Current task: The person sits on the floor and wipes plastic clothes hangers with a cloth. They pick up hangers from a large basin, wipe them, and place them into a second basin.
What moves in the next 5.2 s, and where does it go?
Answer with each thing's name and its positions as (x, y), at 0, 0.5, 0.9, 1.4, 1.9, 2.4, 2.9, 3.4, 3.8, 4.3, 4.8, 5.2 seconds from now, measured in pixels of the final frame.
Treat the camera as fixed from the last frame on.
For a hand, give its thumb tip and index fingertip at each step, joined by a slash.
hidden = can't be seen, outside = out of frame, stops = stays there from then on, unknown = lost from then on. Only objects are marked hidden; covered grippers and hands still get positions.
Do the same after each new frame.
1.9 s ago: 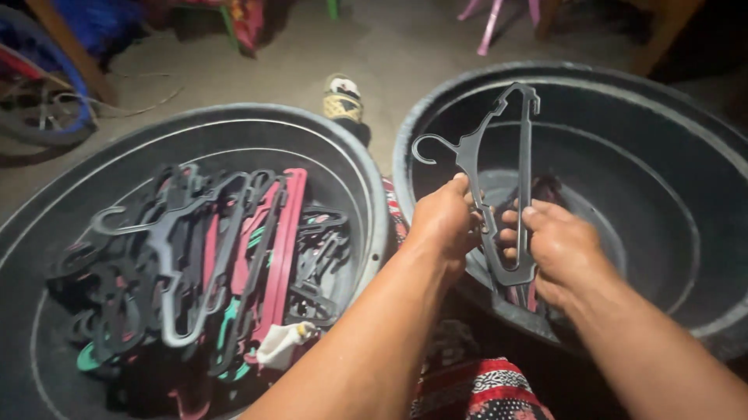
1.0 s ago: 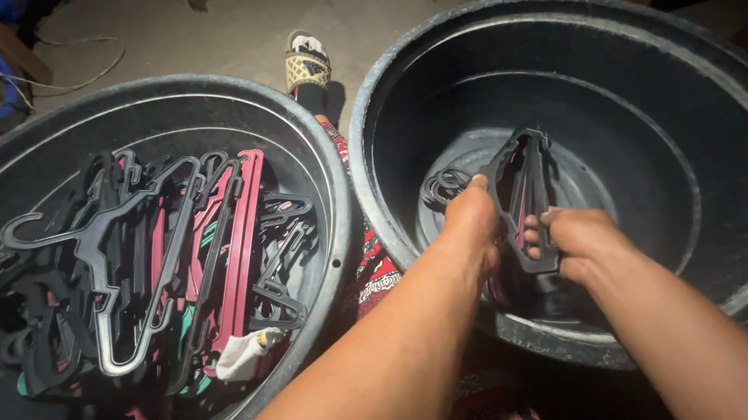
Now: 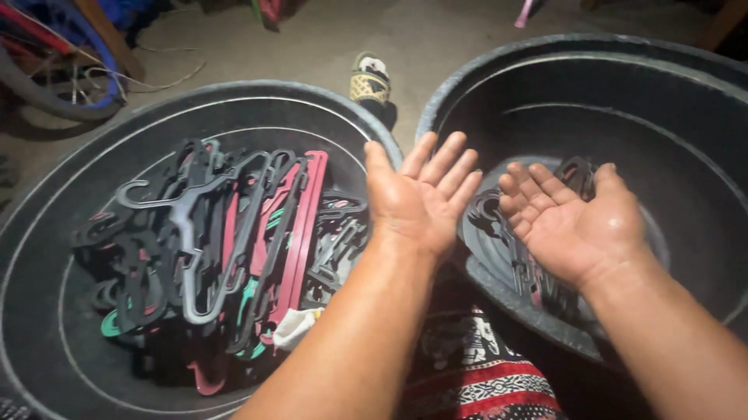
dark gray plastic hanger: (206, 224) (206, 224) (206, 224) (206, 224) (210, 235) (214, 217) (189, 168) (201, 160) (210, 167) (223, 163) (223, 172) (244, 166)
small white cloth: (294, 328) (294, 328) (294, 328) (294, 328) (283, 333) (251, 249) (224, 248) (238, 237) (249, 228) (268, 207) (224, 250) (268, 208)
left hand: (367, 143)/(434, 132) (223, 186)/(305, 157) (61, 261)/(163, 211) (137, 291)/(147, 298) (168, 318)/(145, 311) (188, 287)/(214, 278) (147, 269)/(182, 242) (155, 263)/(191, 239) (177, 272)/(209, 249) (178, 271)/(211, 245) (160, 258)/(198, 244) (168, 269)/(202, 244)
right hand: (611, 168)/(532, 170) (473, 153)/(405, 170) (332, 178)/(270, 202) (225, 320)/(248, 292) (246, 356)/(267, 350) (215, 274)/(221, 271) (201, 303)/(172, 277) (188, 279)/(184, 263) (198, 265)/(203, 256) (222, 250)/(232, 234) (164, 307)/(167, 281) (223, 255)/(218, 236)

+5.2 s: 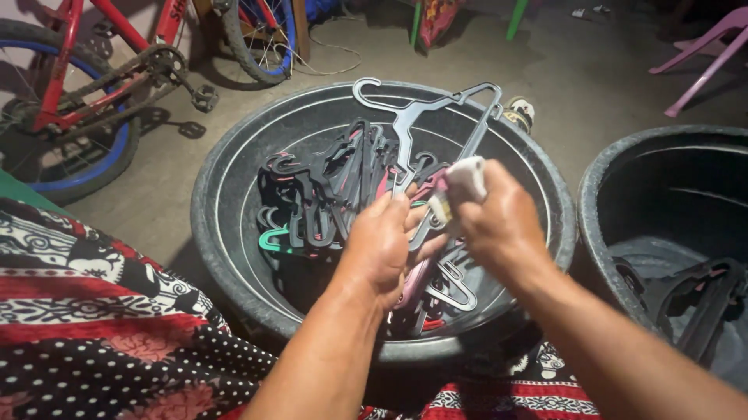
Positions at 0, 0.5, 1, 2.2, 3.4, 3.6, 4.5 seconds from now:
dark gray plastic hanger: (435, 147) (453, 149) (465, 175) (437, 169) (408, 163) (383, 163) (338, 143)
small white cloth: (462, 183) (442, 200) (462, 198) (438, 188) (476, 198) (456, 198) (465, 203)
left hand: (398, 198)/(418, 190) (395, 192)/(418, 196) (388, 181)/(402, 198) (386, 186)/(401, 187) (352, 167)/(377, 180) (382, 172)/(401, 181) (363, 172)/(386, 172)
right hand: (454, 200)/(448, 186) (430, 214)/(436, 202) (460, 209)/(451, 196) (430, 200)/(442, 188) (464, 206)/(463, 190) (459, 216)/(445, 194) (471, 224)/(460, 192)

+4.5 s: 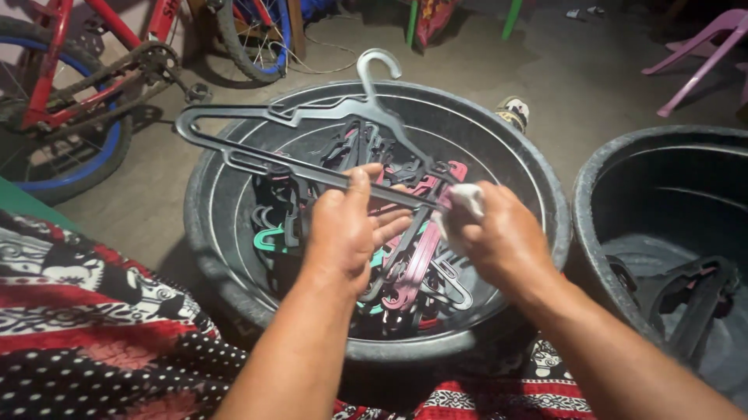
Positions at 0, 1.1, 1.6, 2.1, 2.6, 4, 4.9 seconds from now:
dark gray plastic hanger: (333, 145) (329, 156) (296, 131) (276, 120) (295, 127) (400, 148) (411, 151)
small white cloth: (460, 205) (458, 220) (427, 214) (466, 214) (448, 216) (438, 191) (445, 192)
left hand: (358, 174)/(382, 173) (347, 172)/(366, 178) (374, 192)/(400, 190) (367, 183)/(390, 181) (379, 192)/(407, 193) (397, 199)/(396, 175) (408, 195)/(415, 173)
right hand: (467, 226)/(456, 194) (457, 226)/(456, 211) (430, 227)/(438, 213) (457, 226)/(468, 212) (446, 231)/(445, 206) (437, 204)/(438, 189) (430, 207)/(441, 191)

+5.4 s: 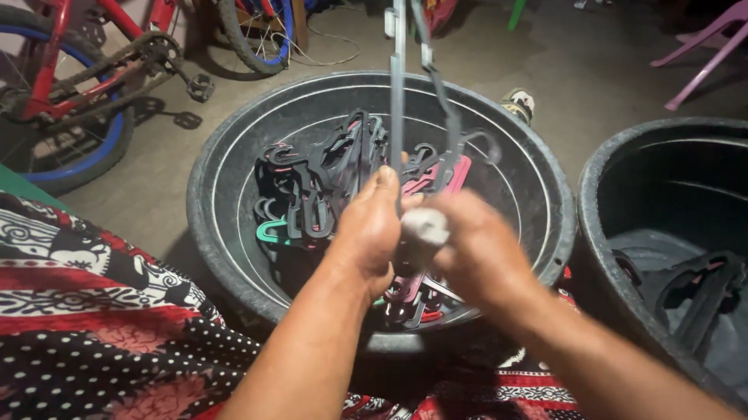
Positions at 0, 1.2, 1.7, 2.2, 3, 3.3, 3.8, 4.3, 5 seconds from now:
dark gray plastic hanger: (423, 128) (432, 172) (404, 166) (439, 167) (394, 159) (401, 150) (396, 157) (407, 166) (401, 178)
small white cloth: (424, 230) (476, 178) (459, 208) (490, 167) (443, 194) (465, 181) (443, 195) (439, 198) (474, 207)
left hand: (384, 167)/(408, 157) (403, 197)/(419, 207) (383, 187)/(398, 201) (414, 185)/(422, 188) (395, 181)/(423, 182) (383, 172)/(415, 166) (379, 169)/(416, 161) (395, 159)/(432, 155) (377, 173)/(399, 164)
right hand: (417, 247)/(422, 220) (475, 189)/(452, 167) (460, 228)/(431, 194) (478, 176)/(469, 161) (427, 209)/(424, 200) (450, 193)/(450, 181) (443, 213)/(446, 199) (429, 205)/(433, 188) (479, 224)/(469, 199)

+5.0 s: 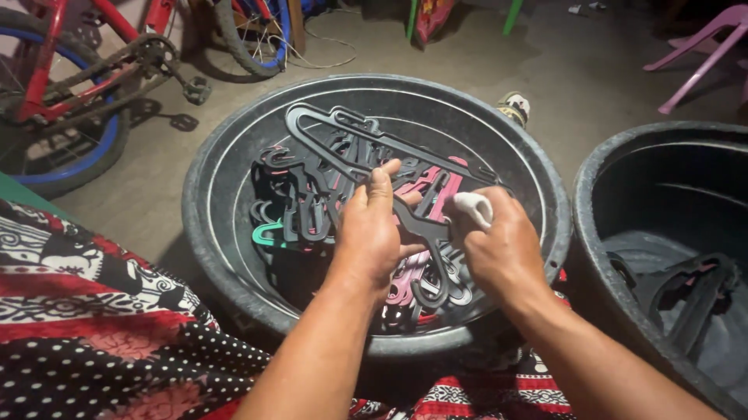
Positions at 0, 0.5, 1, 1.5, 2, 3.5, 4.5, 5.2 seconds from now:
dark gray plastic hanger: (397, 181) (394, 175) (409, 158) (409, 159) (387, 164) (388, 169) (381, 167) (390, 193)
small white cloth: (470, 210) (462, 210) (443, 203) (443, 196) (472, 188) (439, 209) (418, 219) (464, 191)
left hand: (373, 175)/(395, 167) (371, 172)/(392, 163) (398, 167)/(417, 179) (423, 211)/(429, 216) (394, 181)/(406, 204) (388, 180)/(398, 213) (380, 172)/(398, 197) (371, 202)/(401, 212)
right hand: (475, 226)/(465, 201) (470, 230)/(454, 201) (432, 208)/(439, 199) (449, 215)/(444, 201) (480, 202)/(472, 184) (453, 232)/(438, 198) (419, 221)/(413, 201) (453, 207)/(444, 185)

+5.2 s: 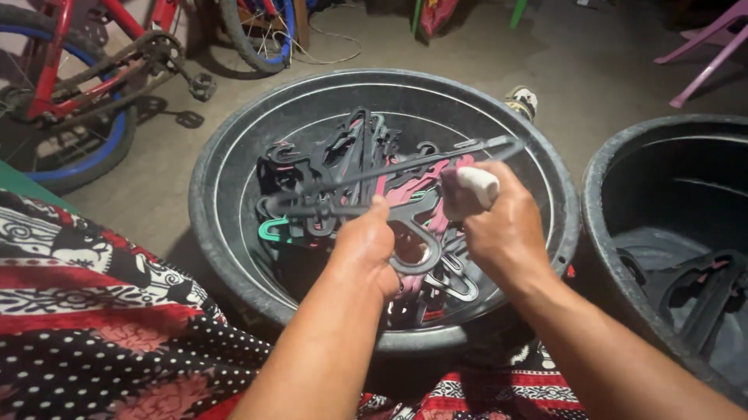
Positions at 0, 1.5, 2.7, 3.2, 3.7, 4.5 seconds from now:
dark gray plastic hanger: (395, 189) (383, 176) (408, 169) (402, 169) (453, 140) (397, 147)
small white cloth: (470, 187) (437, 226) (454, 195) (470, 200) (495, 181) (425, 197)
left hand: (376, 198)/(407, 208) (360, 183)/(393, 195) (407, 182)/(411, 216) (403, 177)/(415, 213) (384, 179)/(402, 180) (394, 173)/(426, 183)
right hand: (459, 203)/(449, 180) (427, 236)/(421, 226) (459, 215)/(437, 202) (463, 210)/(453, 210) (486, 193)/(472, 185) (418, 214)/(426, 193)

